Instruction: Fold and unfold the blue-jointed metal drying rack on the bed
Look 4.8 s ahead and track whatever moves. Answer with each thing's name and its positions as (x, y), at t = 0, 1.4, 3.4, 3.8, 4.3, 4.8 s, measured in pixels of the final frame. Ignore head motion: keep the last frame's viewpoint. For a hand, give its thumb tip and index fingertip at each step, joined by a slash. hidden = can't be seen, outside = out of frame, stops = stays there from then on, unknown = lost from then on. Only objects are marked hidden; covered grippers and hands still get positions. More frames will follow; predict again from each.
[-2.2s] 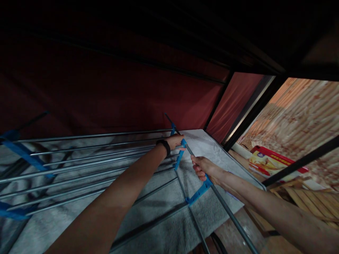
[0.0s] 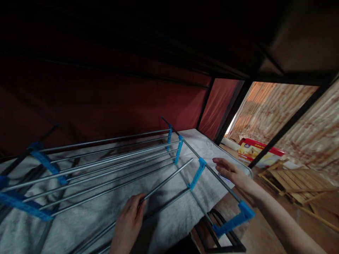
blue-jointed metal drying rack: (122, 173) (129, 170) (123, 189) (123, 189) (123, 189) (128, 184)
silver metal rod: (143, 199) (148, 194) (145, 197) (149, 194) (149, 196) (146, 198)
left hand: (144, 202)/(146, 197) (145, 203)/(151, 191) (149, 205)/(154, 194) (143, 209)/(147, 197) unknown
right hand: (215, 167)/(212, 161) (205, 168)/(198, 163) (188, 216)/(179, 199) (160, 197)/(146, 192) (149, 201)/(140, 200) (133, 211)/(125, 213)

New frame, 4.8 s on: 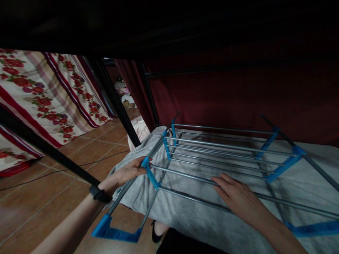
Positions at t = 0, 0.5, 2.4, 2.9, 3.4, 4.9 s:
silver metal rod: (225, 186) (219, 185) (218, 186) (216, 181) stops
left hand: (150, 172)/(153, 165) (151, 171)/(152, 163) (149, 155)/(155, 161) (149, 144)/(153, 152) (169, 131)/(170, 134) unknown
right hand: (217, 186)/(209, 182) (177, 178)/(173, 175) (157, 172)/(157, 176) (169, 157)/(168, 158) (189, 144)/(190, 144) (189, 142)/(190, 145)

